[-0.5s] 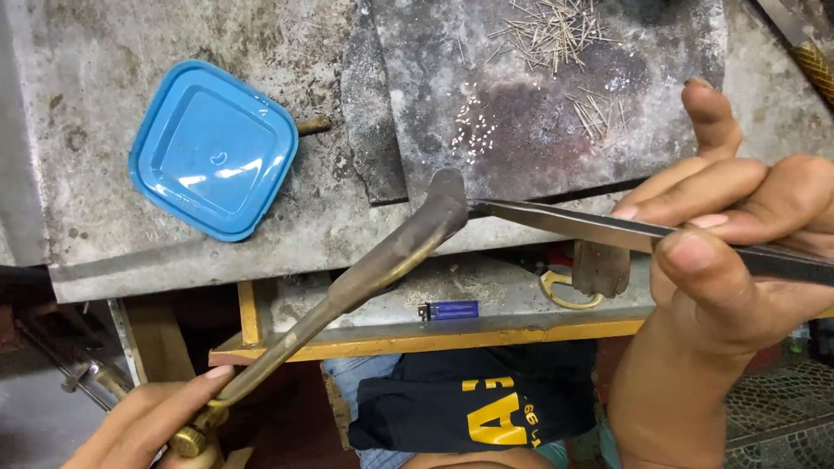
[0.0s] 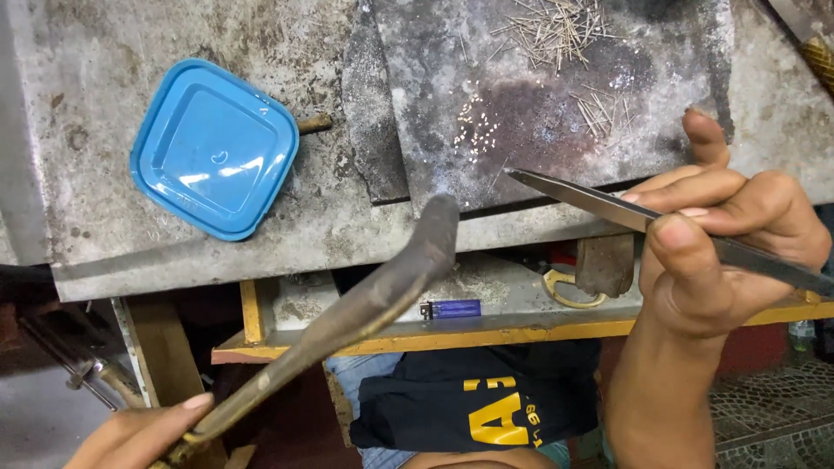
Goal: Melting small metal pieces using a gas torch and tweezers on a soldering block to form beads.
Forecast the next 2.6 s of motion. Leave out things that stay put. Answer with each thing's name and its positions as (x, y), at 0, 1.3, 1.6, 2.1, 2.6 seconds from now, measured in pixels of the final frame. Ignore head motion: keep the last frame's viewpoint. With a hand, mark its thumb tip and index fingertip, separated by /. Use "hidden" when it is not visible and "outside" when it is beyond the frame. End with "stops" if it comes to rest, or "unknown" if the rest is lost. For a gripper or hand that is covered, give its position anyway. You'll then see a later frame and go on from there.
brass gas torch: (332, 328) (355, 315) stops
long steel tweezers: (671, 228) (634, 258) stops
left hand: outside/(210, 398) (214, 453)/(239, 381) (215, 451)/(242, 379) (218, 452)/(237, 378) (225, 456)/(240, 380)
right hand: (668, 218)/(706, 227) (625, 243)/(658, 262) stops

